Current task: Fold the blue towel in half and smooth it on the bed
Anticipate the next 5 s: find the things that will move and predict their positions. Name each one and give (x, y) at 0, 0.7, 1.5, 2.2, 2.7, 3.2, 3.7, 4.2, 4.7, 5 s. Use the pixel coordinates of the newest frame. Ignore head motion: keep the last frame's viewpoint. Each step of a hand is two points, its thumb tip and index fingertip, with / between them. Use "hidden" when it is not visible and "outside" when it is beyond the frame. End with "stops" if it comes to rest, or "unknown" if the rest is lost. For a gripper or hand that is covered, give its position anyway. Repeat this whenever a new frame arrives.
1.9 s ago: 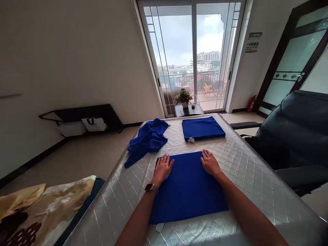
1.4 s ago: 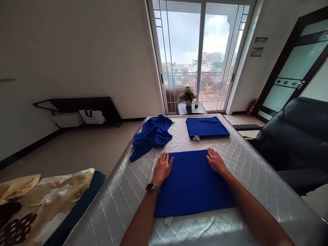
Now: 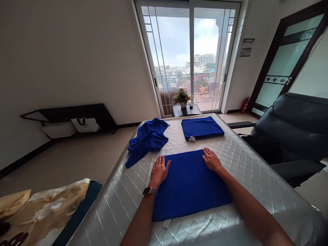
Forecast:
left hand: (169, 161)/(163, 156) (170, 162)/(163, 156) (169, 161)/(162, 155) (166, 159)/(161, 155) (174, 161)/(171, 154) (207, 157)/(204, 150) (169, 161)/(165, 155) (164, 163)/(160, 157) (159, 160)/(159, 158) (160, 161)/(159, 158)

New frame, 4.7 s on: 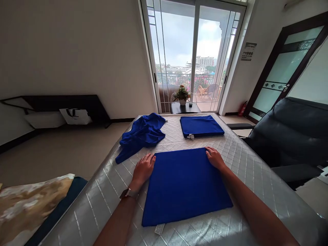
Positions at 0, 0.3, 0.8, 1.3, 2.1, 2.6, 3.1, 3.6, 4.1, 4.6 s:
left hand: (155, 157)/(154, 155) (155, 159)/(155, 155) (155, 160)/(154, 155) (154, 159)/(154, 156) (207, 155)/(204, 149) (179, 159)/(173, 151) (168, 161)/(159, 154) stops
right hand: (207, 151)/(204, 147) (207, 151)/(205, 146) (201, 156)/(203, 149) (201, 155)/(203, 148) (203, 156)/(203, 148) (202, 155)/(203, 148) (202, 156)/(204, 148) (202, 156)/(204, 148) (204, 160)/(205, 151) (203, 161)/(205, 153)

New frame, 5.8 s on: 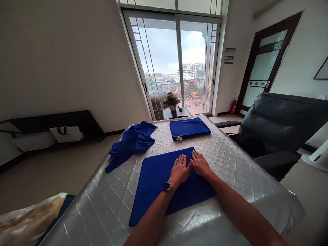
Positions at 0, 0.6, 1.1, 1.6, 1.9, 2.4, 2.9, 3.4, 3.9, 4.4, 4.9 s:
left hand: (191, 163)/(187, 156) (157, 168)/(148, 162) (156, 168)/(147, 163) (154, 169)/(146, 164) (152, 168)/(145, 164) (153, 169)/(147, 163) (190, 159)/(186, 152) (165, 160)/(160, 155) (154, 162)/(149, 157) (143, 160)/(145, 159) (144, 160)/(145, 159)
right hand: (191, 160)/(192, 152) (191, 160)/(193, 152) (192, 160)/(193, 152) (190, 155)/(192, 148) (189, 155)/(191, 148) (190, 154)/(191, 148) (190, 154)/(191, 148) (189, 154)/(191, 148) (190, 154)/(191, 148) (192, 152)/(192, 147) (193, 152)/(192, 146)

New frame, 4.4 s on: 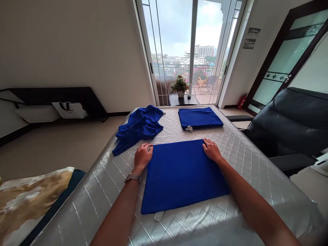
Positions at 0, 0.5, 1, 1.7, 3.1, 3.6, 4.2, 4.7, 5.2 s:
left hand: (152, 147)/(153, 146) (153, 147)/(153, 145) (151, 146)/(151, 144) (165, 149)/(165, 144) (209, 143)/(205, 141) (188, 146)/(183, 141) (166, 150)/(159, 144) (167, 149)/(159, 144) (163, 147)/(157, 143)
right hand: (204, 144)/(203, 139) (204, 144)/(203, 138) (204, 144)/(202, 139) (198, 145)/(199, 138) (200, 148)/(199, 140) (199, 145)/(200, 138) (199, 146)/(200, 139) (201, 148)/(202, 140) (201, 150)/(203, 143)

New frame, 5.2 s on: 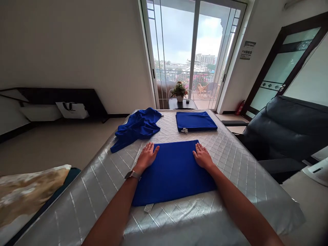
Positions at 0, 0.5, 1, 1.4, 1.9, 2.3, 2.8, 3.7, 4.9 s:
left hand: (158, 147)/(153, 143) (200, 153)/(196, 147) (173, 156)/(169, 149) (157, 160)/(150, 153) (158, 160)/(150, 153) (157, 160)/(149, 153) (161, 159)/(153, 150) (167, 165)/(163, 156) (157, 169)/(150, 159)

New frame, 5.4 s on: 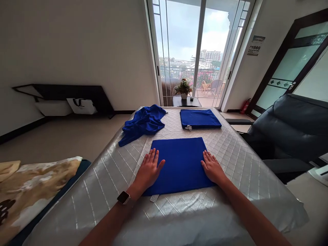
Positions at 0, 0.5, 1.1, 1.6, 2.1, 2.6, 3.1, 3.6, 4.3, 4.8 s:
left hand: (165, 163)/(159, 152) (209, 163)/(204, 153) (165, 173)/(162, 159) (164, 174)/(159, 160) (164, 174)/(159, 160) (188, 175)/(184, 160) (201, 178)/(199, 162) (160, 188)/(155, 169) stops
right hand: (202, 162)/(203, 153) (203, 163)/(202, 154) (202, 162)/(203, 153) (202, 162)/(203, 153) (202, 173)/(205, 161) (202, 172)/(205, 161) (203, 173)/(205, 162) (203, 174)/(206, 162) (203, 173)/(205, 162) (197, 153)/(200, 145)

